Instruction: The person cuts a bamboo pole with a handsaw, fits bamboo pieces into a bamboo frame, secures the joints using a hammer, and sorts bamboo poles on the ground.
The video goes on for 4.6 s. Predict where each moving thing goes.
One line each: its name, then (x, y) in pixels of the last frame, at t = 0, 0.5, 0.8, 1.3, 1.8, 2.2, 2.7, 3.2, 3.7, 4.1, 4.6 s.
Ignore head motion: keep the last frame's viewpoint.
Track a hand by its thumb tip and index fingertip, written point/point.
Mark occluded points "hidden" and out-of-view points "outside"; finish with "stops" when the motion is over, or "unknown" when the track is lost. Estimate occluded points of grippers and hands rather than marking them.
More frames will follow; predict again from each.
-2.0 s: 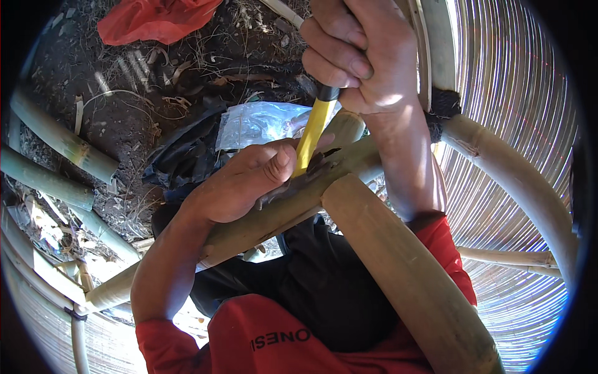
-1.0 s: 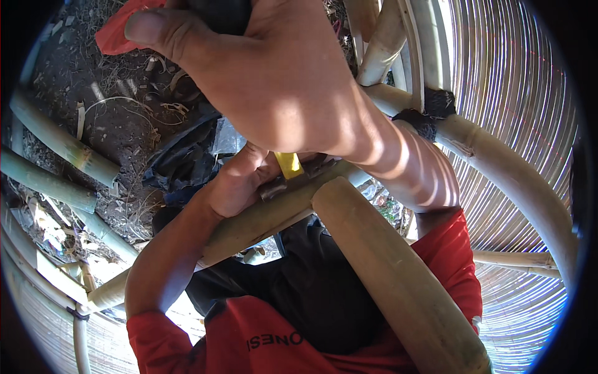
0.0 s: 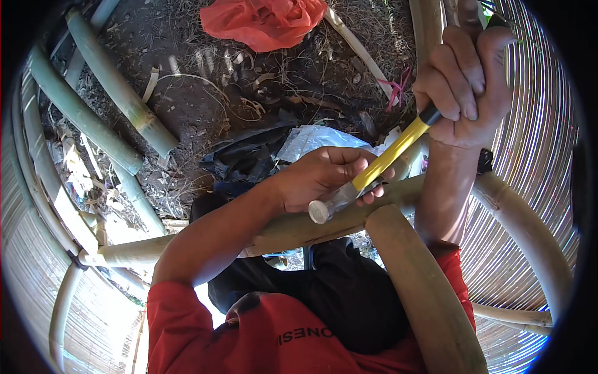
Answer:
claw hammer with yellow and black handle: (409, 137) (420, 149) (424, 147) (412, 150) (387, 144) (371, 149) (376, 109) (415, 147) (409, 70) (398, 69) (395, 82)
left hand: (369, 166)/(389, 167) (310, 77)/(323, 79) (253, 17)/(266, 15) (358, 146)/(378, 163) (360, 146)/(379, 175) (357, 154)/(373, 165) (347, 122)/(378, 164) (358, 138)/(369, 133) (332, 108)/(321, 85) (357, 242)/(364, 201) (357, 235)/(353, 195)
right hand: (501, 37)/outside (539, 89)/(497, 17) (535, 94)/(496, 26) (471, 64)/(446, 45) (372, 10)/(364, 34) (314, 31)/(313, 38) outside/(364, 13) (495, 41)/outside (508, 41)/(467, 27) (440, 1)/(419, 17) (414, 69)/(412, 69)

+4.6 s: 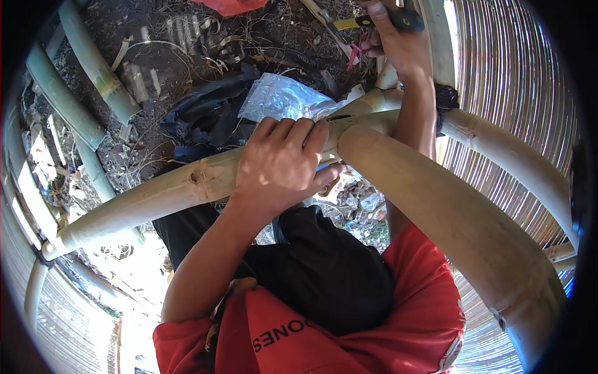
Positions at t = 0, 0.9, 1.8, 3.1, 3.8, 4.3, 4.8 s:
claw hammer with yellow and black handle: (353, 23) (371, 171) (361, 198) (329, 183) (366, 189) (381, 172) (401, 164)
left hand: (332, 172)/(322, 122) (310, 163)/(338, 105) (317, 156)/(350, 98) (314, 151)/(351, 97) (303, 152)/(314, 109) (389, 176)/(410, 165) (436, 119)/(403, 73)
right hand: (369, 4)/(370, 16) (363, 185)/(362, 175) (349, 207)/(332, 206) (323, 196)/(319, 198) (362, 196)/(347, 193) (383, 174)/(379, 171) (400, 168)/(407, 163)

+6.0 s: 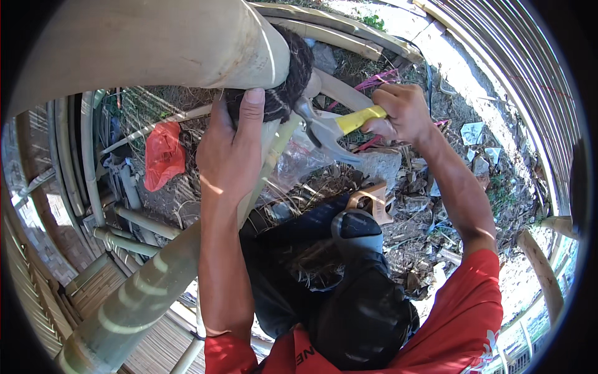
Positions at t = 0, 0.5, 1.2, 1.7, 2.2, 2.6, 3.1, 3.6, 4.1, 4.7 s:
claw hammer with yellow and black handle: (364, 117) (376, 177) (363, 136) (376, 158) (400, 140) (408, 135) stops
left hand: (258, 89)/(225, 88) (260, 92)/(223, 94) (256, 91)/(220, 93) (253, 83)/(225, 91) (265, 123)/(223, 103) (260, 122)/(226, 105) (259, 118)/(227, 107) (270, 122)/(231, 105) (264, 114)/(234, 106) (261, 116)/(228, 103)
right hand: (360, 137)/(386, 115) (354, 168)/(379, 135) (361, 168)/(378, 134) (371, 171)/(383, 158) (399, 152)/(411, 165) (404, 143)/(412, 158) (339, 147)/(329, 127) (287, 127)/(295, 96) (278, 117)/(295, 94) (294, 122)/(283, 109)

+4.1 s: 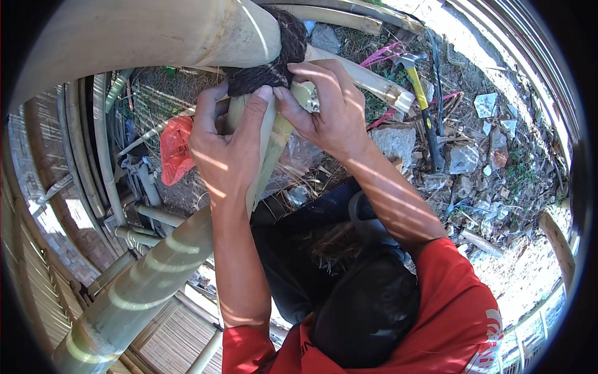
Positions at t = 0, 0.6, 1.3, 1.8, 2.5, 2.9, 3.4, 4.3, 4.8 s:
claw hammer with yellow and black handle: (423, 105) (423, 105) (423, 105) (423, 105) (423, 105) (424, 99) (455, 56) (386, 40) (384, 31)
left hand: (264, 91)/(235, 88) (261, 93)/(230, 86) (262, 91)/(232, 85) (230, 101)/(233, 94) (259, 100)/(232, 82) (114, 70)/(163, 25) (118, 47)/outside (109, 61)/outside (117, 47)/outside
right hand: (279, 93)/(292, 67) (297, 98)/(283, 85) (299, 108)/(279, 88) (283, 105)/(282, 81) (298, 63)/(301, 39) (419, 115)/(437, 106) (457, 71)/(441, 75) (398, 58)/(386, 48) (400, 47)/(395, 36)

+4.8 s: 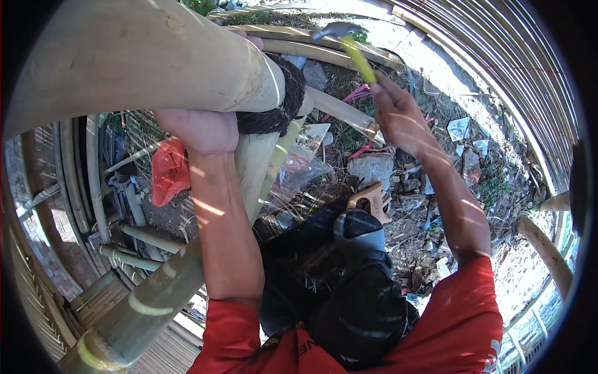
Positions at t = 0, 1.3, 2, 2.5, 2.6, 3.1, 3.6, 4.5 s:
claw hammer with yellow and black handle: (365, 71) (363, 164) (346, 131) (352, 141) (348, 132) (401, 183) (385, 158) (378, 150)
left hand: (145, 70)/(215, 29) (143, 74)/(196, 31) (143, 72)/(196, 27) (147, 70)/(201, 29) (146, 69)/(200, 27) (237, 114)/(237, 132) (287, 149)/(236, 125) (285, 143)/(234, 121)
right hand: (378, 86)/(375, 74) (368, 173)/(369, 155) (351, 121)/(363, 123) (352, 115)/(364, 118) (353, 120)/(367, 123) (402, 159)/(416, 175) (389, 155)/(399, 164) (375, 152)/(384, 156)

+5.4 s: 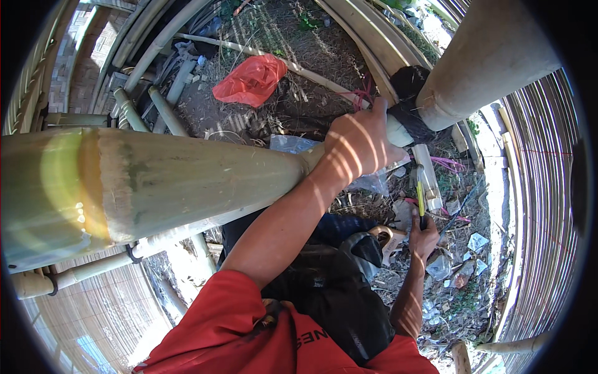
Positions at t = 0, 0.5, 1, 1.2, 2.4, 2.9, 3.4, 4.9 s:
claw hammer with yellow and black handle: (421, 206) (420, 204) (415, 200) (411, 199) (409, 208) stops
left hand: (401, 153)/(375, 113) (403, 154)/(375, 112) (402, 179)/(389, 144) (125, 322)/(69, 266) unknown
right hand: (416, 212)/(420, 219) (416, 211)/(421, 218) (413, 211)/(420, 219) (412, 214)/(421, 216) (444, 27)/(504, 11) (482, 33)/(497, 21) (512, 46)/(526, 37) unknown

